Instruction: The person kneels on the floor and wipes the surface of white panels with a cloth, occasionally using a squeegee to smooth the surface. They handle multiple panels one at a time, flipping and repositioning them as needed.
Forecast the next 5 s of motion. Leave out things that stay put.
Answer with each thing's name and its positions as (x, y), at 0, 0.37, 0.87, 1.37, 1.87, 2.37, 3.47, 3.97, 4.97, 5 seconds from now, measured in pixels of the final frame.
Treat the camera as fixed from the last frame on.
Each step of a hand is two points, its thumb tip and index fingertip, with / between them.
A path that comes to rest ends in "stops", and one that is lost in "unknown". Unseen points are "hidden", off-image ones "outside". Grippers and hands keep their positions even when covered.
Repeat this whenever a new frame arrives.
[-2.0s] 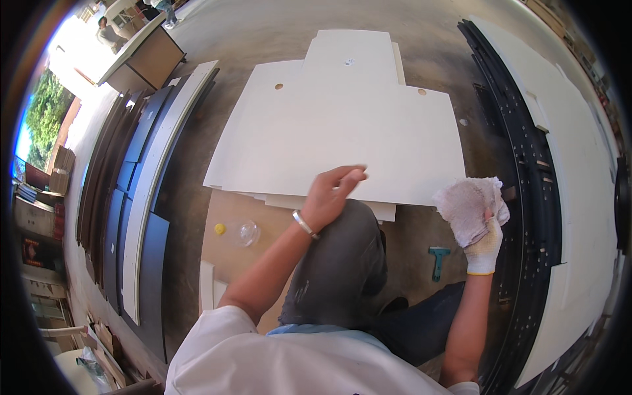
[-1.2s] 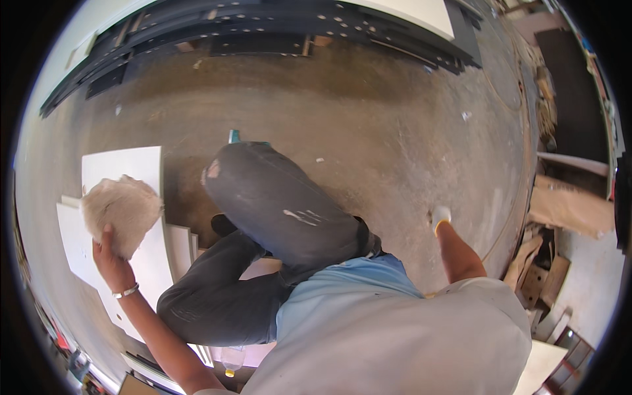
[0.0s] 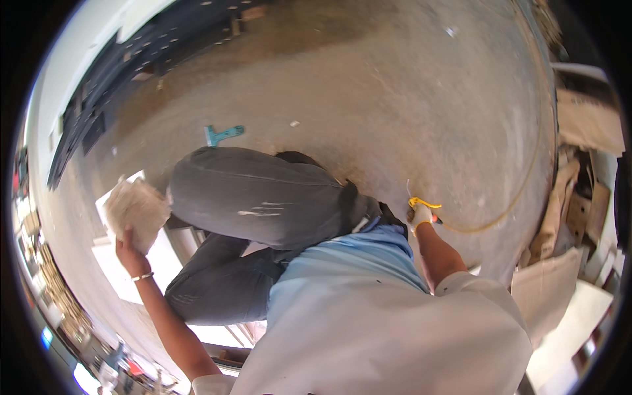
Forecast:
stained white cloth: (136, 211) (138, 224) (131, 244) (212, 207) (211, 191) (203, 182) (195, 168) (186, 191) (126, 263) (125, 267)
yellow air blow gun with hose: (419, 204) (399, 149) (312, 48) (110, 203) (151, 299) (167, 325) (172, 302) (108, 248) (321, 71) (319, 72)
left hand: (127, 227)/(127, 220) (130, 235)/(132, 230) (135, 247)/(134, 244) (201, 221)/(200, 211) (200, 204)/(200, 193) (194, 193)/(189, 179) (191, 184)/(186, 166) (187, 206)/(183, 192) (140, 273)/(140, 274) (136, 275)/(138, 276)
right hand: (414, 205)/(417, 201) (401, 160)/(409, 154) (326, 62)/(319, 35) (128, 162)/(128, 144) (152, 259)/(152, 247) (165, 297)/(165, 290) (167, 267)/(162, 254) (113, 205)/(113, 192) (296, 89)/(295, 65) (295, 94)/(294, 70)

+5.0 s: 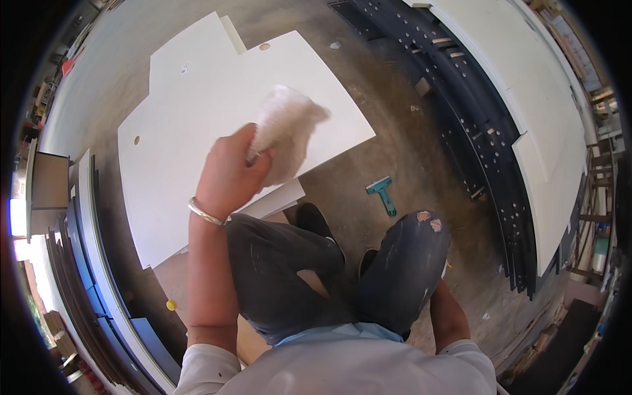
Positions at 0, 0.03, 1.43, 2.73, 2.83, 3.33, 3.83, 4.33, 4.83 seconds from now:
stained white cloth: (286, 131) (278, 129) (223, 130) stops
yellow air blow gun with hose: (447, 263) (447, 262) (416, 201) stops
teal squeegee scraper: (382, 193) (382, 193) (377, 124) (263, 188) (242, 199) (167, 247) (144, 248) (229, 155) (376, 154)
left hand: (269, 156)/(262, 151) (264, 148)/(257, 145) (205, 236)/(199, 221) (248, 310)/(228, 296) (241, 316)/(221, 308) (229, 302)/(211, 309) (230, 301)/(212, 306) (227, 306)/(209, 311) (194, 210)/(189, 196)
right hand: (427, 244)/(443, 235) (422, 244)/(438, 234) (394, 113)/(380, 120) (290, 173)/(271, 178) (266, 184)/(250, 188) (173, 235)/(170, 236) (148, 241)/(142, 234) (284, 146)/(273, 117) (381, 173)/(390, 152)

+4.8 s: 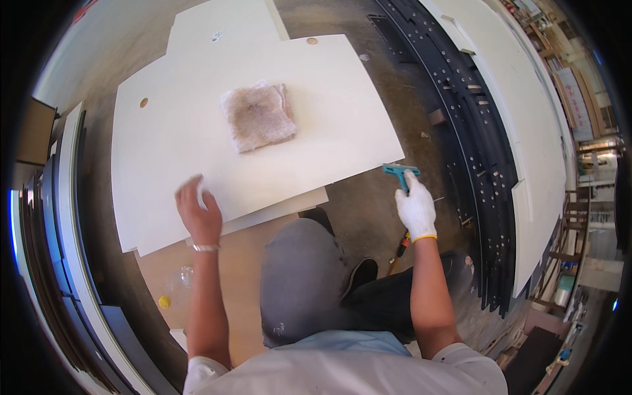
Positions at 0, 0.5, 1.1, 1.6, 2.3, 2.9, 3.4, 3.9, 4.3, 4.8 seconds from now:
teal squeegee scraper: (400, 174) (394, 164) (397, 147) (383, 116) (369, 91) (353, 35) (336, 43) (230, 62) (159, 96) (133, 112)
right hand: (401, 191)/(409, 174) (396, 178)/(402, 164) (403, 158)/(405, 146) (392, 124)/(391, 114) (380, 98)/(376, 90) (365, 43)/(359, 34) (353, 42)/(335, 38) (250, 50)/(233, 56) (168, 81)/(159, 90) (150, 92)/(134, 106)

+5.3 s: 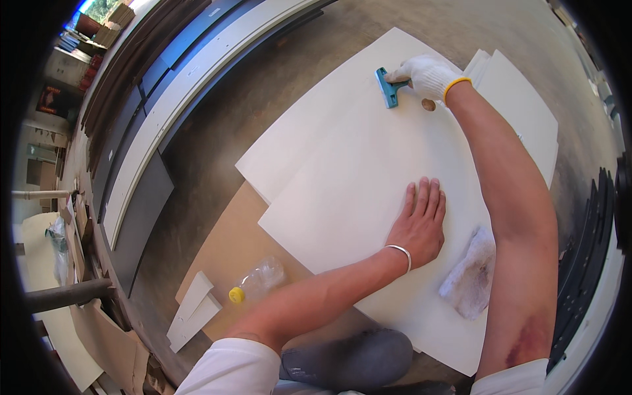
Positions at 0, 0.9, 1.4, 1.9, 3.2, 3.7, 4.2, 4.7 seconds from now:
teal squeegee scraper: (388, 88) (230, 233) (492, 373) (470, 385) (457, 367) (396, 332) (394, 319) (285, 245)
left hand: (437, 226)/(438, 191) (442, 212)/(440, 181) (436, 205)/(436, 173) (413, 275)/(430, 256) (341, 292)/(357, 273) (331, 325)/(352, 309) (298, 306)/(298, 285) (306, 308)/(305, 286)
right hand: (398, 82)/(401, 84) (265, 211)/(250, 203) (481, 391)/(498, 366) outside/(476, 389) (469, 384)/(462, 372) (411, 340)/(403, 320) (413, 341)/(404, 316) (320, 253)/(315, 228)

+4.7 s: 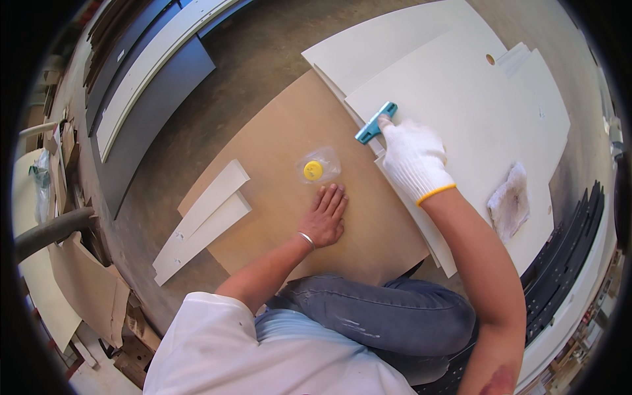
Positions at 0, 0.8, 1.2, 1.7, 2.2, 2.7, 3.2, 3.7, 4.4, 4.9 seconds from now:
stained white cloth: (509, 201) (509, 201) (509, 201) (509, 201) (509, 201) (520, 245) (503, 313) (499, 307) (489, 328) (475, 342)
teal squeegee scraper: (377, 123) (488, 312) (439, 309) (428, 300) (434, 316) stops
left hand: (339, 222)/(344, 195) (334, 216)/(337, 189) (325, 206)/(332, 181) (324, 198)/(332, 176) (341, 214)/(352, 198) (456, 246)/(472, 240) (492, 332)/(508, 321) (516, 283)/(513, 283) (512, 283)/(513, 278) (477, 327)/(484, 320)
right hand: (399, 145)/(389, 123) (483, 327)/(492, 300) (433, 311)/(440, 312) (406, 298)/(412, 305) (483, 246)/(488, 238) (536, 267)/(533, 252) (505, 320)/(508, 304) (508, 330)/(507, 324) (497, 356)/(501, 342) (491, 357)/(498, 338)

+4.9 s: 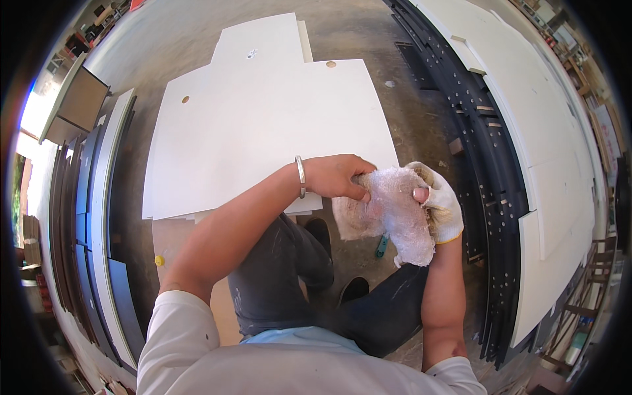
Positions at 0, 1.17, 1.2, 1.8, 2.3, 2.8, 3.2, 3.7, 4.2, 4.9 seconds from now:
stained white cloth: (387, 210) (353, 188) (352, 188) (336, 165) (317, 195) (324, 180) (348, 160) (342, 152) (342, 143) (334, 163)
left hand: (365, 201)/(376, 186) (370, 172)/(368, 169) (371, 171)/(367, 169) (350, 147)/(348, 142) (340, 169)/(333, 164) (340, 145)/(331, 134) (334, 112)/(337, 111) (327, 135)/(325, 113) (346, 168)/(339, 115) (213, 274)/(195, 278)
right hand: (417, 193)/(403, 173) (369, 197)/(366, 174) (368, 199)/(365, 177) (395, 186)/(387, 157) (372, 191)/(369, 165) (400, 174)/(392, 163) (402, 149)/(360, 141) (358, 157)/(351, 140) (358, 152)/(341, 130) (346, 155)/(335, 149)

